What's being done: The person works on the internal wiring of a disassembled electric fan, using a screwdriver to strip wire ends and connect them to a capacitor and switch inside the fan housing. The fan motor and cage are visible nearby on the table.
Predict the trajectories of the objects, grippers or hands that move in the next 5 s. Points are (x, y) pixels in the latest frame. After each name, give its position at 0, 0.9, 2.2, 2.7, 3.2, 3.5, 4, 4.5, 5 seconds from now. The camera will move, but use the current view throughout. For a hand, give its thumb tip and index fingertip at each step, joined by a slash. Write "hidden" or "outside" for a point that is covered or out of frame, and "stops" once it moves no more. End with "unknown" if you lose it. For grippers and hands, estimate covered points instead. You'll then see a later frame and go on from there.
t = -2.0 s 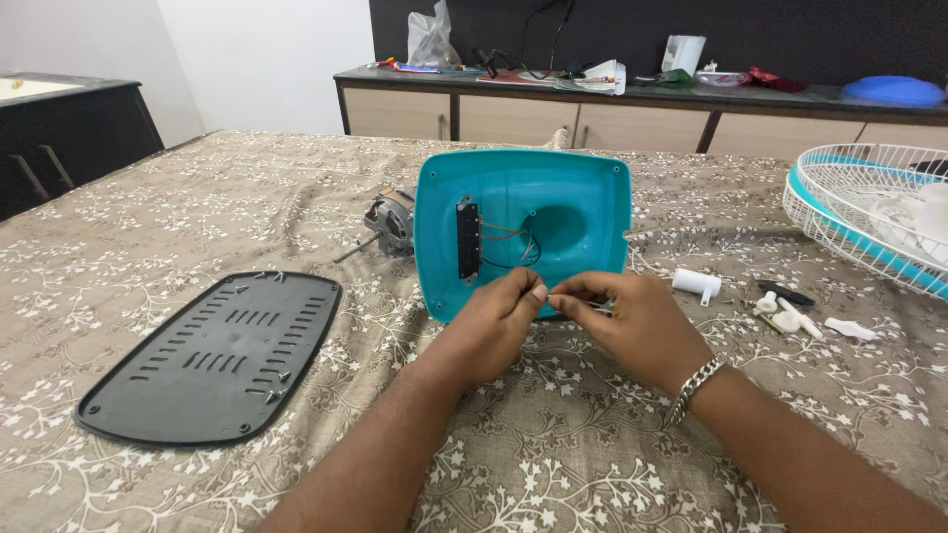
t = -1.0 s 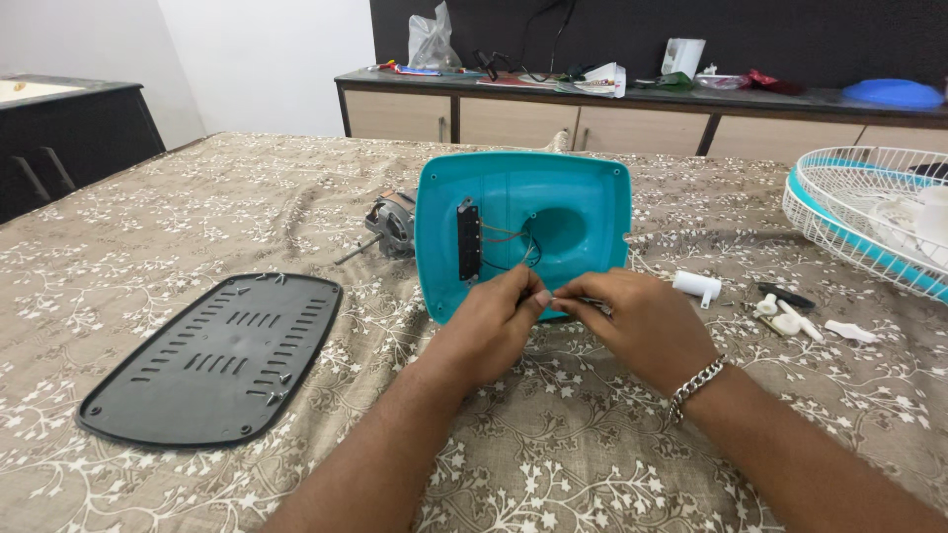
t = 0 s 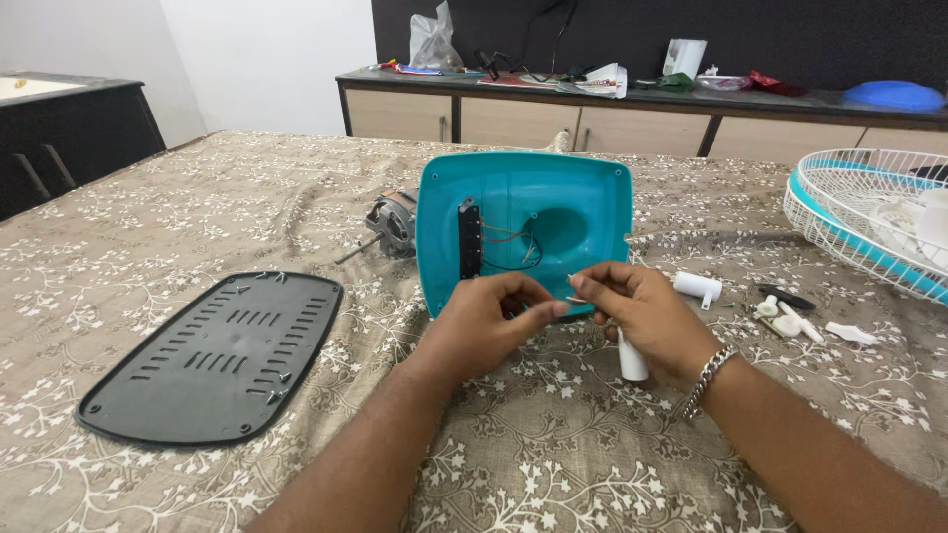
white cylindrical capacitor with leads: (633, 357) (623, 356) (638, 376) (637, 373) (636, 370) (636, 373) (621, 357) (638, 377) (642, 372)
left hand: (553, 306)/(540, 301) (558, 307)/(555, 299) (551, 299)/(554, 286) (550, 303)/(549, 312) (552, 302)/(553, 288) (552, 307)/(552, 296) (550, 290)/(546, 288) (557, 311)/(553, 299) (547, 299)/(538, 309)
right hand: (575, 283)/(570, 292) (581, 276)/(577, 277) (581, 299)/(582, 315) (568, 321)/(567, 309) (579, 300)/(569, 318) (584, 299)/(575, 312) (573, 297)/(567, 293) (582, 300)/(574, 308) (563, 312)/(559, 298)

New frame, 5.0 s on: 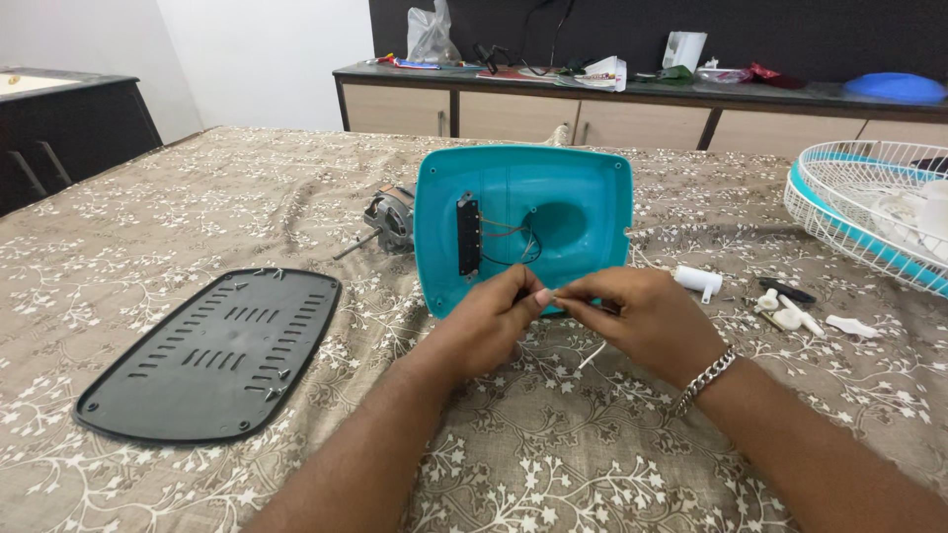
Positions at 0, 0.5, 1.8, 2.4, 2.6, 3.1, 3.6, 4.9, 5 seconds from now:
left hand: (547, 294)/(538, 304) (550, 294)/(549, 275) (549, 299)/(540, 296) (552, 306)/(551, 280) (550, 302)/(548, 291) (554, 298)/(550, 286) (548, 301)/(546, 291) (509, 256)/(501, 230) (512, 262)/(505, 230)
right hand: (563, 307)/(559, 293) (575, 293)/(569, 308) (568, 303)/(564, 304) (577, 292)/(568, 305) (572, 300)/(562, 309) (567, 296)/(559, 299) (573, 298)/(562, 308) (536, 268)/(534, 243) (533, 264)/(529, 252)

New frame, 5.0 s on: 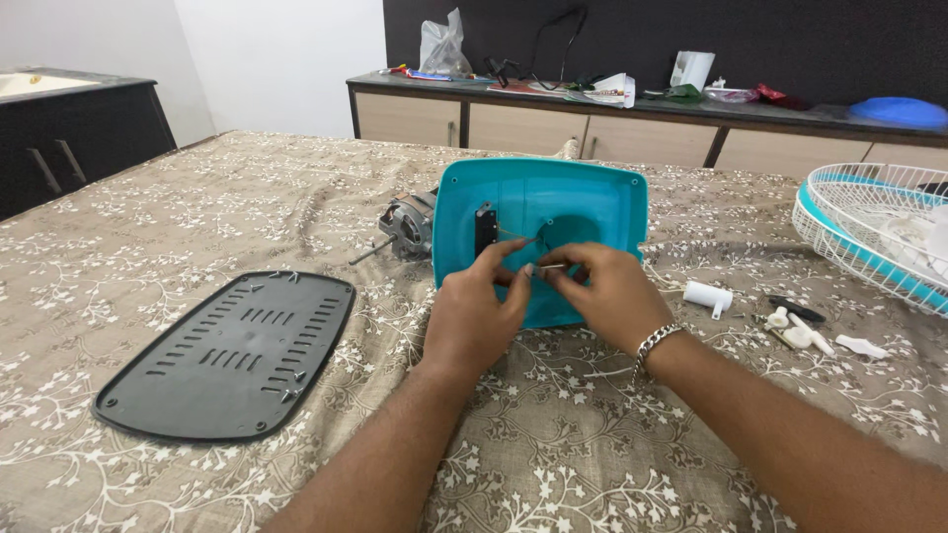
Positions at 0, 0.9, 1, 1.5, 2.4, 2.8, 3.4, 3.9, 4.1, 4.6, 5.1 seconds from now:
teal fan base housing: (541, 241) (541, 241) (541, 241) (541, 241) (541, 241) (541, 241) (541, 241) (541, 241) (541, 241) (541, 247) (561, 273)
thin fan wires: (539, 264) (545, 251) (549, 251) (545, 256) (544, 262) (541, 258) (551, 245) (548, 259) (546, 256) (552, 254) (553, 286)
left hand: (528, 273)/(522, 241) (530, 240)/(509, 234) (537, 246)/(518, 239) (548, 262)/(537, 257) (539, 268)/(540, 267) (537, 261)/(529, 266) (544, 210)/(545, 195) (543, 259)/(527, 249) (484, 224)/(437, 215) (448, 230)/(450, 233) (496, 243)/(480, 200)
right hand: (547, 275)/(544, 263) (573, 240)/(564, 242) (572, 239)/(567, 241) (554, 265)/(552, 253) (555, 272)/(563, 261) (554, 275)/(555, 268) (563, 230)/(554, 236) (557, 249)/(556, 251) (556, 255)/(555, 252) (570, 235)/(566, 236) (573, 273)/(563, 268)

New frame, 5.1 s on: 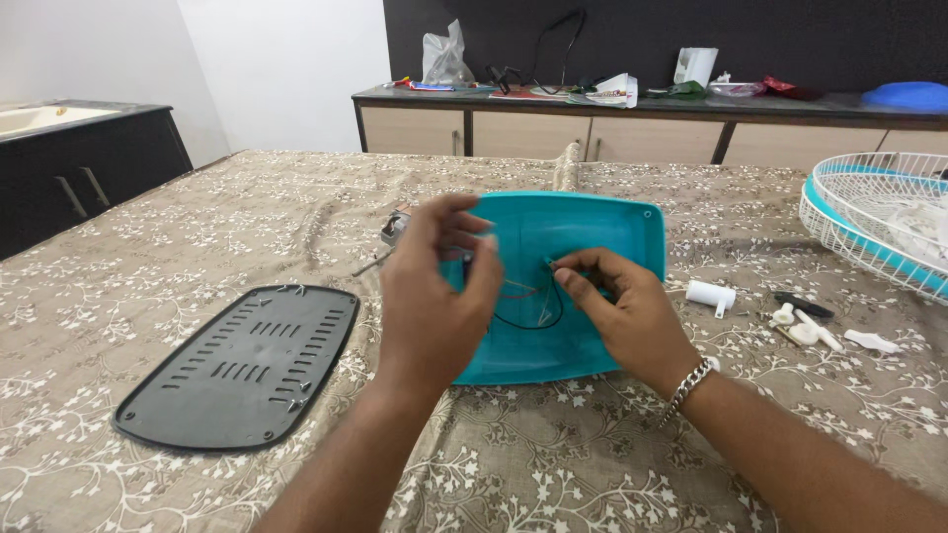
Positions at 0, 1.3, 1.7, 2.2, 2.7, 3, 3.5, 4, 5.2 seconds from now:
left hand: (485, 251)/(469, 210) (545, 259)/(542, 264) (549, 261)/(550, 241) (548, 267)/(548, 264) (541, 276)/(539, 268) (544, 284)/(549, 268) (545, 279)/(539, 292) (538, 280)/(546, 262) (553, 271)/(551, 262)

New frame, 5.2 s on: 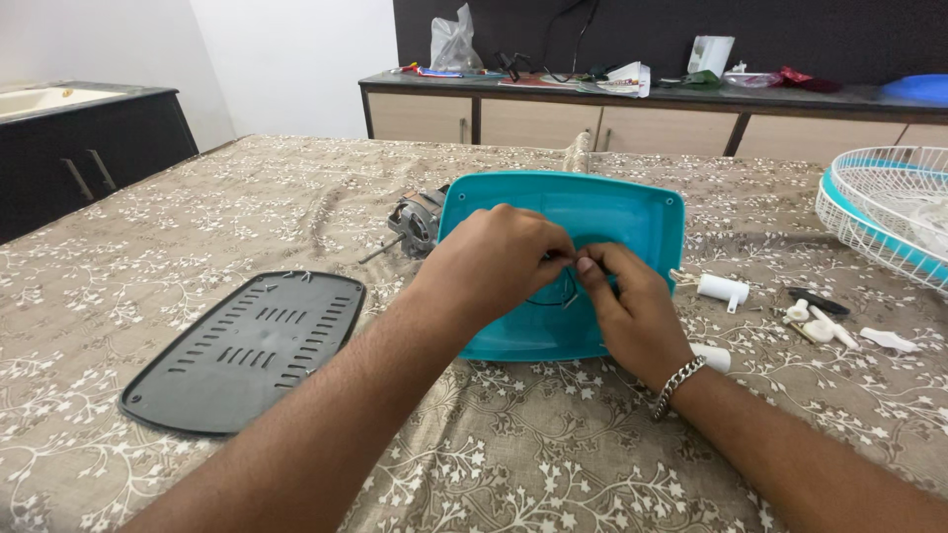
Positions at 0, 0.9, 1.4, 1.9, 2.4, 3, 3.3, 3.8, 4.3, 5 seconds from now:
left hand: (565, 262)/(562, 252) (559, 258)/(558, 257) (538, 268)/(538, 247) (565, 271)/(562, 263) (562, 267)/(559, 276) (559, 270)/(558, 268) (548, 275)/(548, 273) (576, 319)/(567, 293) (570, 273)/(569, 273) (557, 279)/(556, 277)

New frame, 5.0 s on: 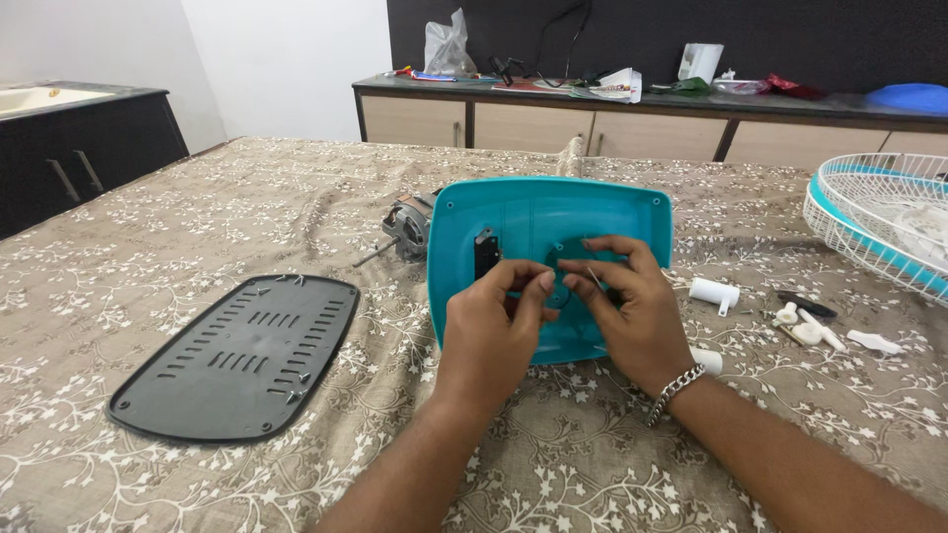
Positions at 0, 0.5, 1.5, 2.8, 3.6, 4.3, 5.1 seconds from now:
green-handled screwdriver: hidden hidden hidden hidden hidden (762, 185) (648, 279)
thin fan wires: (563, 283) (568, 284) (558, 283) (567, 269) (586, 266) (577, 274) (567, 272)
left hand: (551, 281)/(550, 279) (570, 291)/(563, 282) (553, 297)/(549, 268) (558, 273)/(566, 264) (583, 258)/(589, 256) (570, 272)/(573, 266) (553, 262)/(560, 250)
right hand: (575, 284)/(570, 264) (574, 293)/(560, 267) (568, 297)/(568, 280) (580, 274)/(610, 270) (651, 313)/(654, 304) (777, 162)/(751, 175) (608, 242)/(629, 258)

